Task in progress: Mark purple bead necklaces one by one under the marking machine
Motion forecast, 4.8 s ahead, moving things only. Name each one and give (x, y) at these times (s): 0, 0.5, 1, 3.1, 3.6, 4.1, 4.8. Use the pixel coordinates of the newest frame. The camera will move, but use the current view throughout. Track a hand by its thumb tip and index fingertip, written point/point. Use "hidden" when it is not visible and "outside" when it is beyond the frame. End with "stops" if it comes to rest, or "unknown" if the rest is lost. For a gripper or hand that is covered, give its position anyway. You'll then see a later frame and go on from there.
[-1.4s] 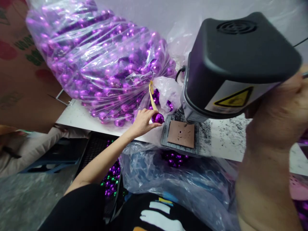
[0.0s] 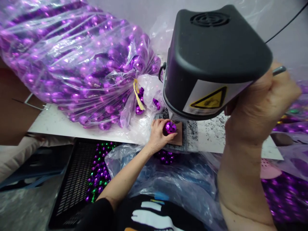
shiny purple faceted ball: (140, 110) (140, 110) (140, 110) (140, 110) (138, 109) (153, 124) (166, 126)
metal machine lever with red grip: (279, 70) (280, 71) (279, 72) hidden (274, 87) (278, 83) (279, 81)
left hand: (176, 133)/(171, 122) (169, 128)/(166, 120) (177, 132)/(172, 121) (176, 138)/(170, 124) (142, 113)/(142, 107) (152, 126)/(152, 119) (169, 131)/(164, 119)

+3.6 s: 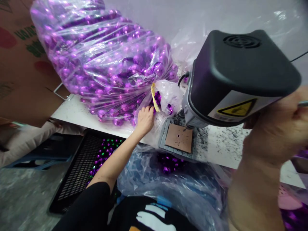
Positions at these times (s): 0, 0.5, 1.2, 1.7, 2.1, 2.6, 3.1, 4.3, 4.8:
shiny purple faceted ball: (151, 110) (165, 126) (177, 130) (181, 133) (182, 134) (182, 134) (182, 134) hidden hidden
metal machine lever with red grip: (302, 104) (307, 100) outside outside outside (258, 157) (237, 154) hidden outside
left hand: (154, 114)/(156, 109) (164, 127)/(164, 121) (180, 135)/(176, 124) (186, 138)/(182, 126) (187, 140)/(183, 128) (188, 140)/(183, 127) (188, 140)/(183, 129) (156, 124)/(156, 118) (158, 97)/(154, 85)
right hand: (292, 86)/(257, 109) (296, 80)/(261, 108) (292, 82)/(265, 110) (301, 84)/(268, 111) (291, 90)/(259, 109) (238, 137)/(234, 133) (229, 143)/(222, 138) unknown

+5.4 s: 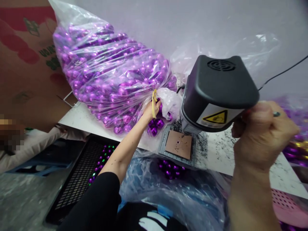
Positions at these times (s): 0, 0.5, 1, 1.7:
shiny purple faceted ball: hidden hidden (163, 132) (167, 140)
metal machine lever with red grip: (276, 114) (276, 117) (278, 105) (278, 103)
left hand: (161, 99)/(160, 95) (156, 123)/(159, 120) (164, 135)/(165, 122) (162, 134)/(173, 138)
right hand: (260, 102)/(238, 116) (263, 106)/(237, 117) (264, 94)/(237, 111) (268, 91)/(236, 108)

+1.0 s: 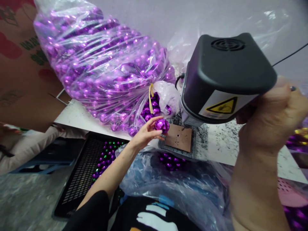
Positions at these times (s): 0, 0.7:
shiny purple faceted ball: (162, 126) (167, 134)
left hand: (163, 130)/(163, 116) (161, 128)/(173, 132)
right hand: (278, 76)/(243, 99) (283, 72)/(241, 96)

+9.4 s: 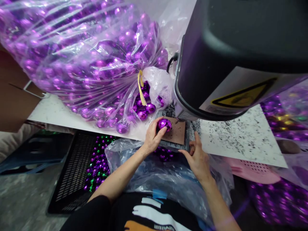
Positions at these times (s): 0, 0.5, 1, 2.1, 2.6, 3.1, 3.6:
shiny purple faceted ball: (165, 126) (170, 126) (164, 122) (174, 126) stops
metal machine lever with red grip: hidden (284, 71) (284, 71) (263, 98) (267, 149) (240, 153) (232, 156)
left hand: (166, 127)/(163, 118) (176, 131)/(171, 120) (165, 122)/(165, 115) (179, 131)/(174, 120) stops
right hand: (182, 148)/(196, 133) (181, 148)/(197, 134) (183, 150)/(196, 135) outside/(257, 65) (244, 127)/(235, 126) (224, 133)/(221, 128) (218, 134)/(213, 132)

